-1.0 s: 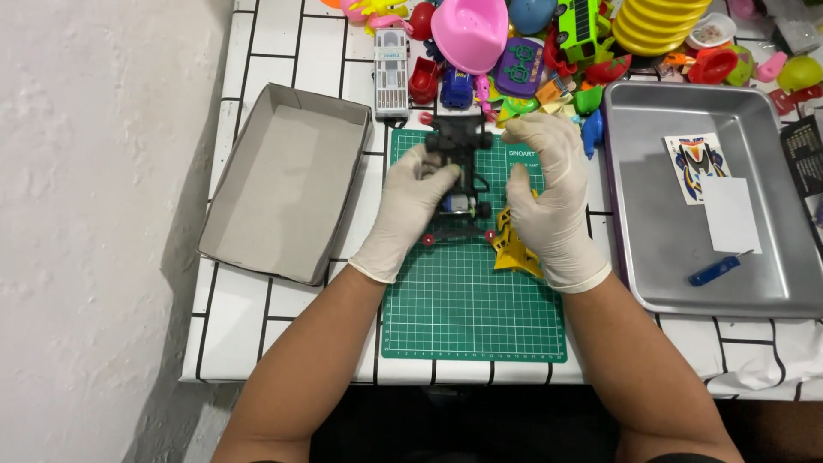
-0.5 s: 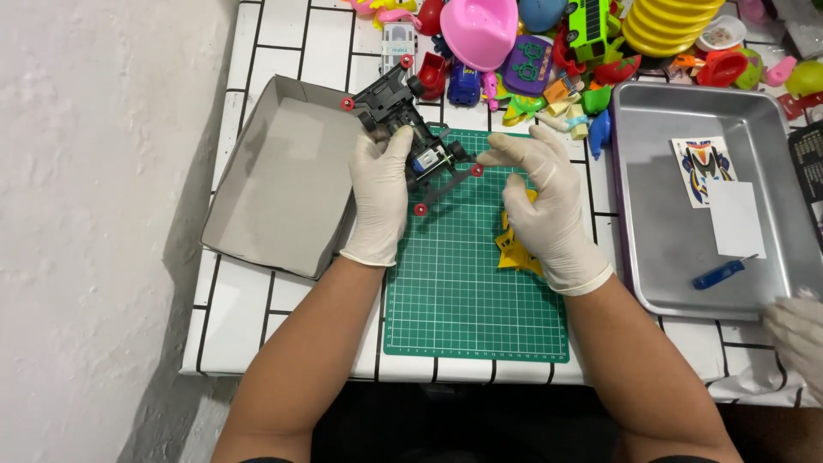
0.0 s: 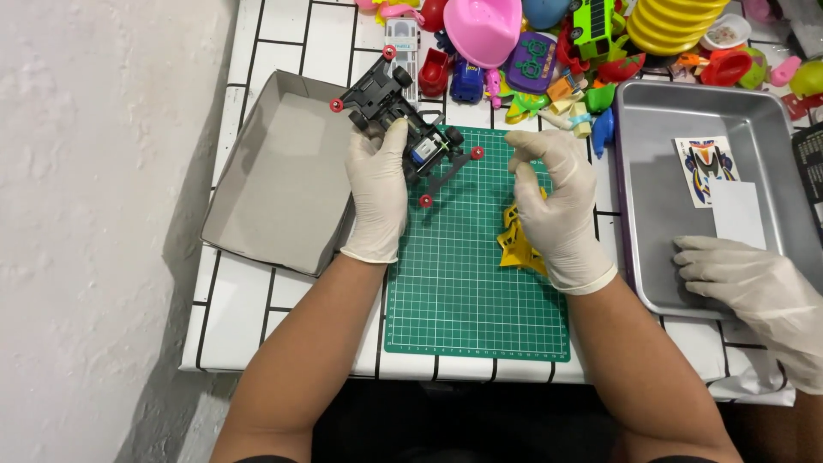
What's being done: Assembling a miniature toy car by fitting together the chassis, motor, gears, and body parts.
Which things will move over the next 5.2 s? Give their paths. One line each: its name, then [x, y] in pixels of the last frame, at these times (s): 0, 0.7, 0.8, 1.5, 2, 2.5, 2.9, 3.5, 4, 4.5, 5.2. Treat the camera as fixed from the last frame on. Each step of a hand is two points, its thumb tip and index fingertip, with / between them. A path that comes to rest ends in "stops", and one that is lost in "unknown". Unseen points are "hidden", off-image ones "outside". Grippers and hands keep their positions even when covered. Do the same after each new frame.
black toy car chassis with red rollers: [405, 123] [397, 119] [397, 120] [405, 124] [460, 170] [464, 179] [473, 169] [464, 209] [462, 220] [461, 224] [462, 212]
left hand: [414, 114]/[393, 108] [408, 117]/[375, 105] [410, 115]/[376, 105] [420, 119]/[389, 104] [467, 164]/[453, 145] [468, 170]/[459, 162] [450, 168]/[452, 174] [443, 200]/[433, 215] [440, 216]/[433, 225] [441, 216]/[431, 216] [433, 177]/[436, 141]
right hand: [526, 165]/[506, 139] [478, 203]/[453, 178] [475, 203]/[447, 174] [515, 177]/[492, 158] [519, 151]/[511, 130] [484, 185]/[479, 181] [495, 175]/[488, 171] [490, 217]/[485, 211] [489, 224]/[484, 222] [488, 227]/[488, 225] [498, 197]/[479, 183]

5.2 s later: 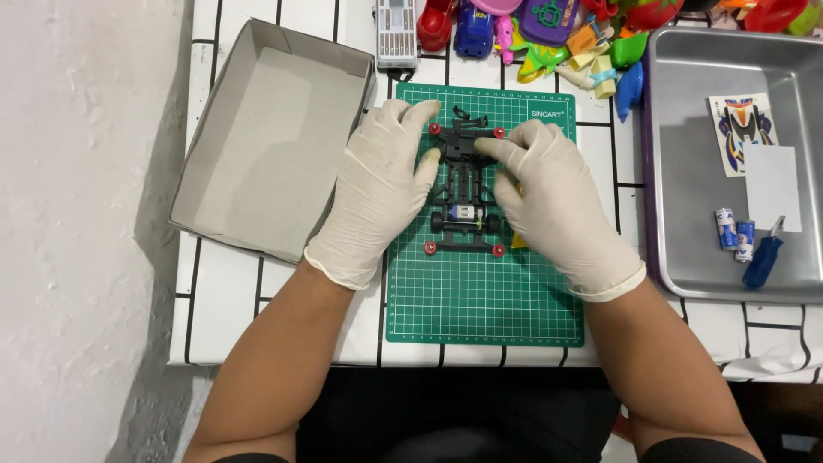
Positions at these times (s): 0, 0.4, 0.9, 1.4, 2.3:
black toy car chassis with red rollers: [465, 188] [463, 239] [464, 174] [465, 177] [466, 214]
small black plastic clip bar: [471, 122] [471, 122] hidden hidden [480, 105]
left hand: [432, 149]/[435, 106] [427, 139]/[440, 86] [419, 139]/[435, 89] [425, 144]/[446, 107] [459, 182]/[462, 146]
right hand: [507, 170]/[485, 154] [480, 203]/[476, 200] [492, 175]/[481, 132] [493, 171]/[474, 131] [480, 122]/[486, 110]

